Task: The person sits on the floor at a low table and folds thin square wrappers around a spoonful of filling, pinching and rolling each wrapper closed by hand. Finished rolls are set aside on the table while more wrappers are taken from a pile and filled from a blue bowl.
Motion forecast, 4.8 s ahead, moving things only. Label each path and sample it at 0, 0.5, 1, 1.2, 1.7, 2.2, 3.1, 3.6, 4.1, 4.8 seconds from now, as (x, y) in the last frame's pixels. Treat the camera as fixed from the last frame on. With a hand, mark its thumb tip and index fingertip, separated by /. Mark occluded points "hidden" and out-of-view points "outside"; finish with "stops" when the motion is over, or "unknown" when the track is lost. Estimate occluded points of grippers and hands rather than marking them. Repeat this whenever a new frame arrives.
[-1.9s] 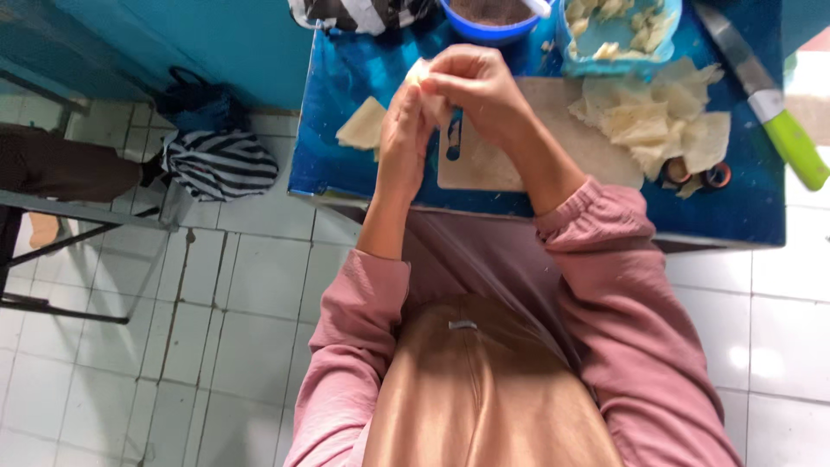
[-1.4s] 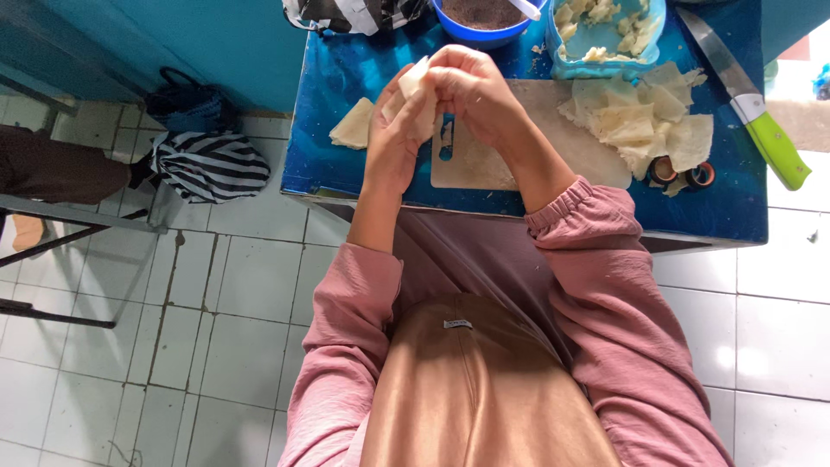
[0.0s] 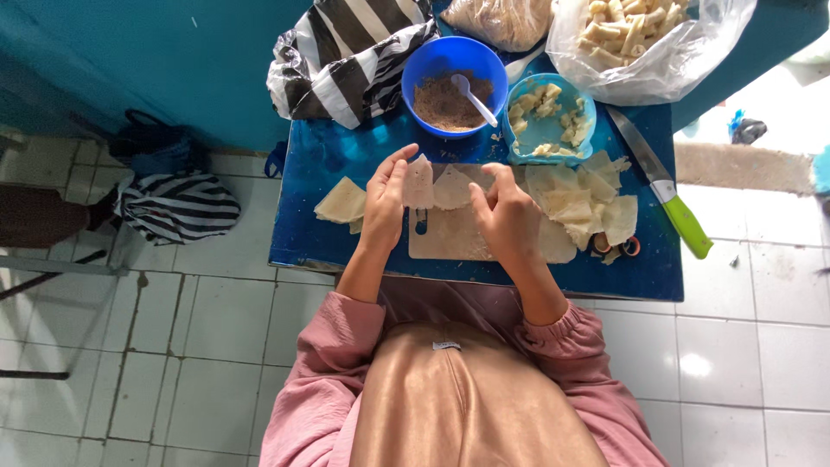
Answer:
stack of square wrappers: (340, 202) (340, 202) (340, 202) (340, 202) (340, 202) (335, 202) (420, 191) (412, 201) (367, 216) (433, 216)
thin square wrapper: (416, 183) (398, 190) (453, 226) (450, 225) (457, 208) (464, 203) hidden hidden hidden hidden
thin square wrapper: hidden hidden hidden hidden hidden hidden hidden hidden (429, 198) (461, 207)
left hand: (401, 156)/(418, 142) (368, 173)/(389, 147) (443, 214)/(442, 189) (443, 218)/(441, 208) (430, 196)/(429, 186) (274, 225)/(268, 204) (396, 194)/(393, 179) (414, 202)/(412, 189) (365, 193)/(381, 185) (452, 219)/(439, 218)
right hand: (471, 191)/(483, 174) (440, 197)/(439, 189) (473, 215)/(461, 212) (467, 218)/(467, 213) (469, 210)/(477, 188) (336, 199)/(342, 194) (447, 175)/(440, 171) (447, 191)/(439, 194) (465, 198)/(463, 196) (476, 215)/(482, 193)

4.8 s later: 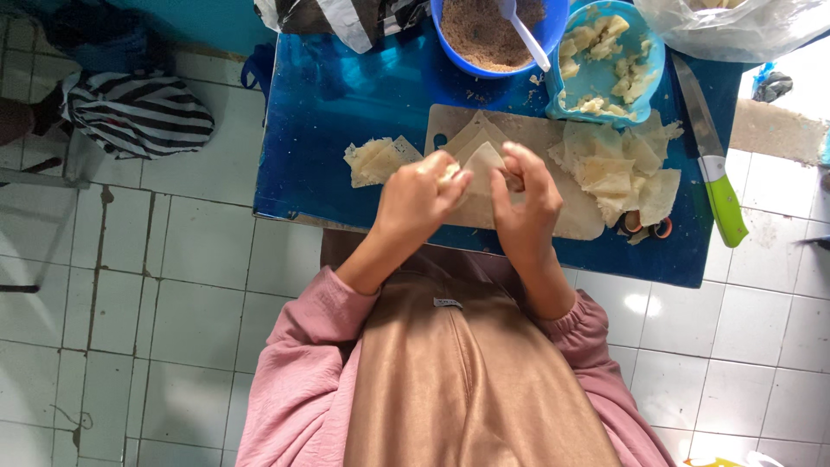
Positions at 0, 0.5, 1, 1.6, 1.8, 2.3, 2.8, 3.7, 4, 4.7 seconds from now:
stack of square wrappers: (447, 173) (429, 170) (435, 180) (439, 204) (442, 203) (451, 180) (436, 197) (467, 224) (450, 208) (443, 204)
thin square wrapper: hidden hidden (490, 175) (496, 201) (487, 195) (487, 181) (484, 170) (484, 170) hidden hidden
left hand: (467, 175)/(451, 171) (438, 147)/(441, 159) (448, 172)/(464, 174) (469, 211)/(469, 201) (463, 206)/(465, 200) (465, 179)/(459, 174) (398, 159)/(454, 130) (467, 221)/(471, 202) (467, 210)/(465, 176) (405, 168)/(465, 137)
right hand: (495, 173)/(508, 149) (477, 181)/(482, 173) (489, 189)/(494, 182) (502, 210)/(508, 196) (508, 199)/(513, 197) (508, 184)/(512, 183) (443, 214)/(457, 196) (494, 215)/(494, 206) (504, 203)/(513, 206) (449, 220)/(458, 207)

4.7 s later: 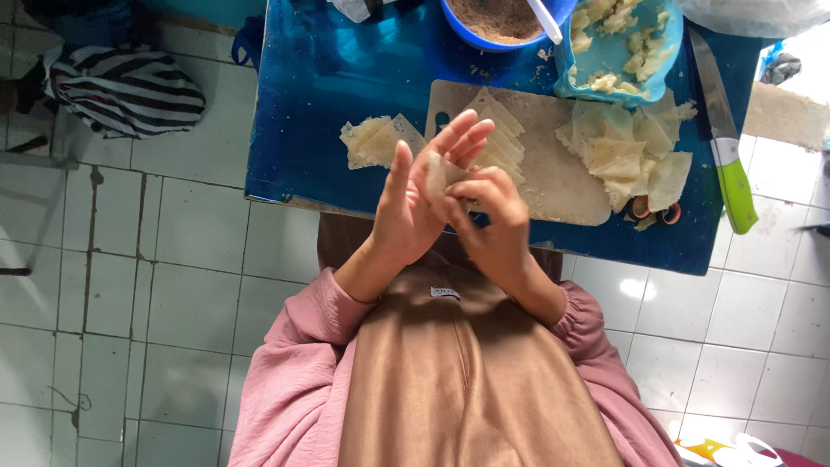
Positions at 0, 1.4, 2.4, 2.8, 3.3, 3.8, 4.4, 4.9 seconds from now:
thin square wrapper: hidden hidden (498, 223) (467, 258) (479, 209) (486, 207) stops
stack of square wrappers: (445, 185) (478, 205) hidden hidden hidden hidden hidden hidden
left hand: (405, 147)/(469, 114) (468, 208)/(466, 193) (454, 228)/(460, 202) (462, 241)/(472, 227) (470, 191)/(468, 169) (426, 168)/(428, 160) (395, 150)/(397, 145) (402, 139)/(403, 136)
right hand: (450, 203)/(459, 189) (505, 209)/(509, 207) (482, 238)/(495, 233) (486, 244)/(492, 229) (493, 191)/(503, 188) (623, 73)/(600, 42) (610, 61)/(574, 29) (623, 58)/(587, 48)

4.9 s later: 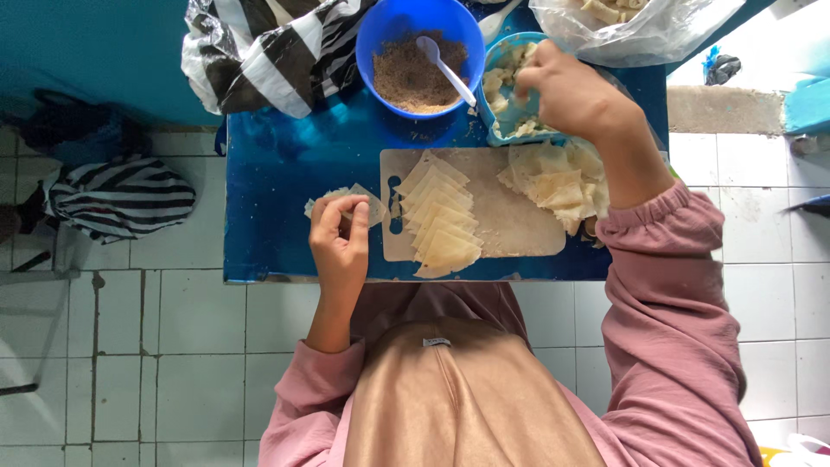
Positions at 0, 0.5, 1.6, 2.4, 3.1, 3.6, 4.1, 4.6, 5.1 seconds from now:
left hand: (364, 205)/(365, 201) (432, 264)/(436, 253) (436, 264)/(433, 256) (440, 234)/(438, 219) (435, 236)/(435, 220) (432, 238)/(433, 219) (427, 233)/(425, 205) (433, 245)/(425, 198) (432, 244)/(423, 198)
right hand: (551, 99)/(518, 95) (490, 244)/(446, 229) (502, 226)/(450, 215) (495, 226)/(445, 197) (486, 197)/(433, 193) (485, 167)/(443, 146) (492, 226)/(452, 211) (490, 237)/(470, 225) (564, 174)/(547, 120)

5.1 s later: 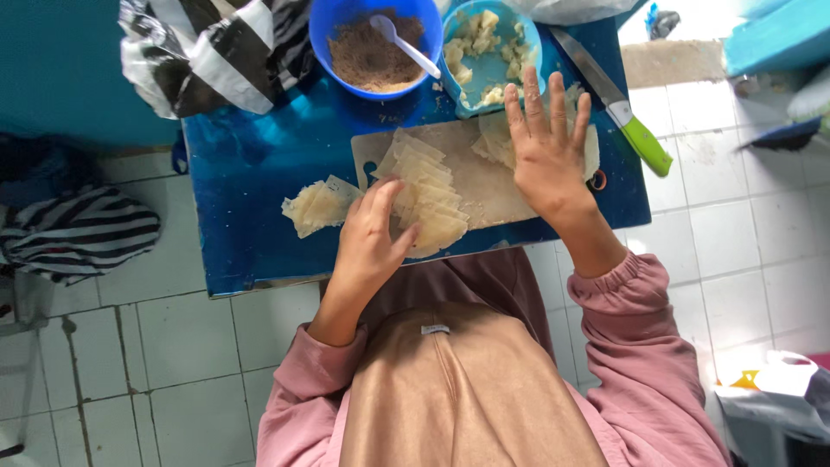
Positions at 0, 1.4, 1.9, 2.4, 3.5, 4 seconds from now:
white plastic spoon: (405, 45) (405, 45) (405, 45) (405, 45) (382, 46) (428, 48)
heap of torn wrappers: (519, 135) (562, 109) (566, 132) stops
thin square wrapper: (437, 233) (437, 233) (430, 233) (488, 191) (486, 186) (493, 184)
left hand: (416, 226)/(401, 180) (388, 235)/(383, 234) (406, 221)/(399, 220) (409, 220)/(403, 218) (479, 199)/(478, 191) (464, 197)/(463, 185)
right hand: (534, 138)/(510, 87) (520, 135)/(516, 111) (452, 223)/(459, 220) (509, 172)/(517, 174) (398, 17)/(390, 28) (490, 19)/(470, 28)

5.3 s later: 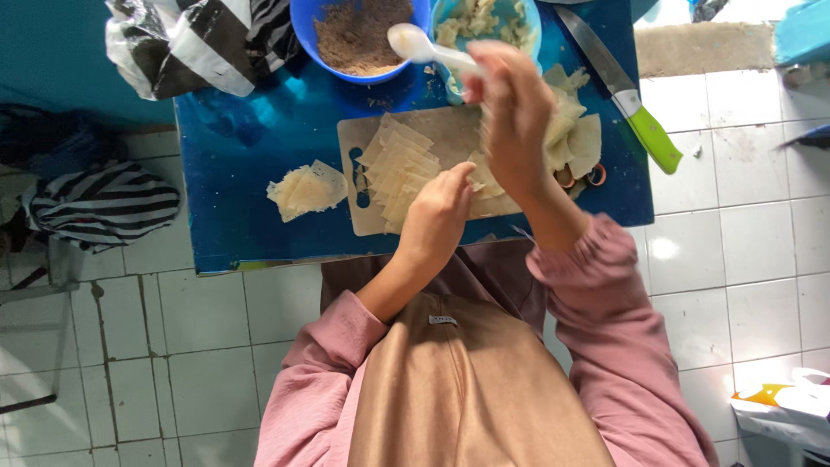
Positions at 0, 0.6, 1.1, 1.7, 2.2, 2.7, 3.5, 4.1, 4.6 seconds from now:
white plastic spoon: (438, 53) (388, 28) stops
left hand: (469, 188)/(470, 166) (471, 192)/(466, 189) (469, 194)/(469, 181) (469, 187)/(464, 181) (468, 178)/(458, 176) (463, 193)/(468, 180) (467, 187)/(458, 149) (377, 174)/(366, 149) (395, 207)/(390, 199)
right hand: (498, 68)/(482, 55) (495, 184)/(504, 183) (492, 193)/(486, 176) (483, 189)/(484, 179) (482, 179)/(483, 169) (476, 193)/(476, 184) (478, 187)/(475, 165) (572, 25)/(576, 6) (447, 214)/(455, 208)

